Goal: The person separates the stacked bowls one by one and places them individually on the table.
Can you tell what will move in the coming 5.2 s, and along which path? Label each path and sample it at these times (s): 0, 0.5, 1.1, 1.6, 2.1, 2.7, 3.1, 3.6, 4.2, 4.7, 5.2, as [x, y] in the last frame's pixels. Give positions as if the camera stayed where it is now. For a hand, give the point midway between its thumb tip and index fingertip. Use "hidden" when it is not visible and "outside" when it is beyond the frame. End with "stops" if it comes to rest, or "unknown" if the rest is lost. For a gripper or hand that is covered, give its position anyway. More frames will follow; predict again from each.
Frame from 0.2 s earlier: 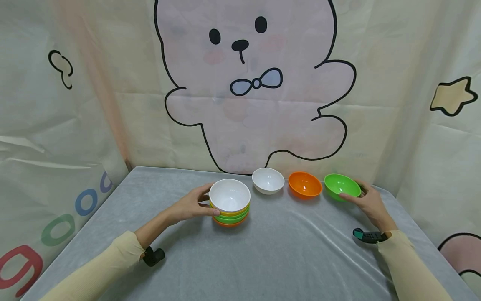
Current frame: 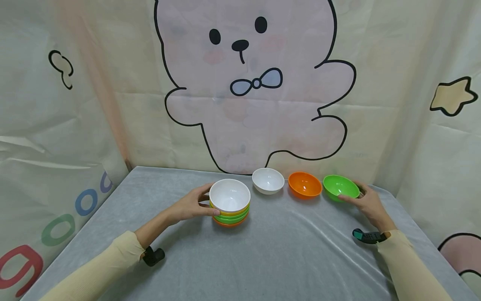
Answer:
right hand: [350, 189] [354, 189] [365, 188] [364, 190] [350, 190] [324, 189] [307, 189] [287, 188] [268, 189] [254, 192] [244, 195]

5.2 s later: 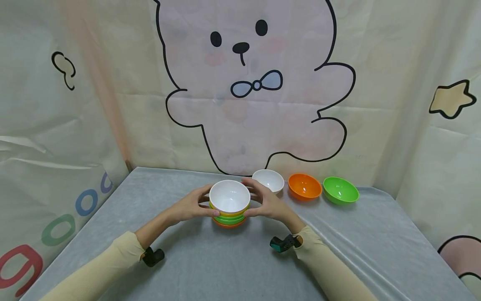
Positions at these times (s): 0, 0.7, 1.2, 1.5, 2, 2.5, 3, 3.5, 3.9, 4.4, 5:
white plastic bowl: [229, 196] [229, 196] [230, 196] [231, 195] [236, 189] [250, 181] [266, 184] [274, 191] [282, 198] [293, 201] [308, 202]
right hand: [244, 196] [236, 196] [237, 196] [237, 195] [243, 188] [258, 181] [273, 185] [282, 191] [291, 198] [302, 202] [318, 204]

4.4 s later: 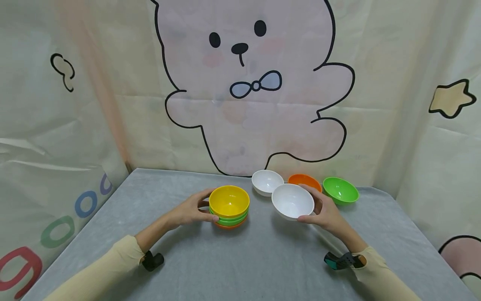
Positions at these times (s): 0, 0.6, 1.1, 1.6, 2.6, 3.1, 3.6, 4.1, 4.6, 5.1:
white plastic bowl: [292, 201] [307, 202] [323, 202] [344, 206] [376, 206] [382, 202] [383, 200] [380, 200] stops
right hand: [301, 202] [318, 204] [335, 205] [356, 208] [391, 207] [395, 203] [391, 203] [391, 202] [398, 198] [391, 190]

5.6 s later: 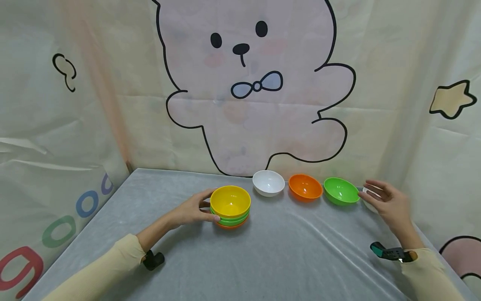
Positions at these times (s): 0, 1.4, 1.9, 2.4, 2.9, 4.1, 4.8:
yellow plastic bowl: [231, 202] [231, 202] [231, 202] [231, 202] [231, 202] [231, 200] [244, 184]
right hand: [368, 190] [296, 197] [279, 198] [259, 201] [241, 201] [239, 199] [253, 184]

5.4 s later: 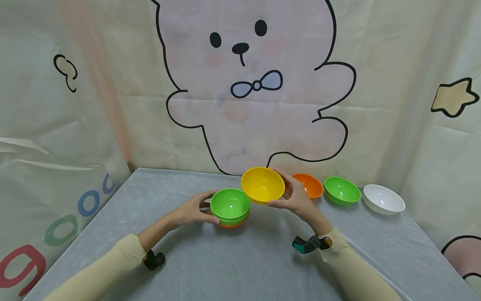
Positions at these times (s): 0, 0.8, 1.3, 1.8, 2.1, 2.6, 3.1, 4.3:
yellow plastic bowl: [263, 186] [281, 198] [296, 203] [311, 207] [322, 209] [347, 216] [376, 225] [407, 233]
right hand: [271, 185] [290, 198] [307, 204] [322, 209] [334, 211] [359, 217] [388, 224] [421, 234]

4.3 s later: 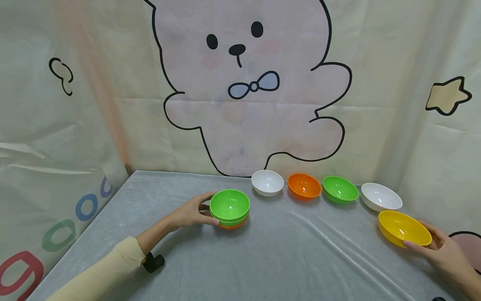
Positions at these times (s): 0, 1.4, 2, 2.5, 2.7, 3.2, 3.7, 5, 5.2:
right hand: [418, 231] [410, 206] [374, 200] [346, 195] [339, 195] [326, 199] [305, 204] [261, 208] [255, 207]

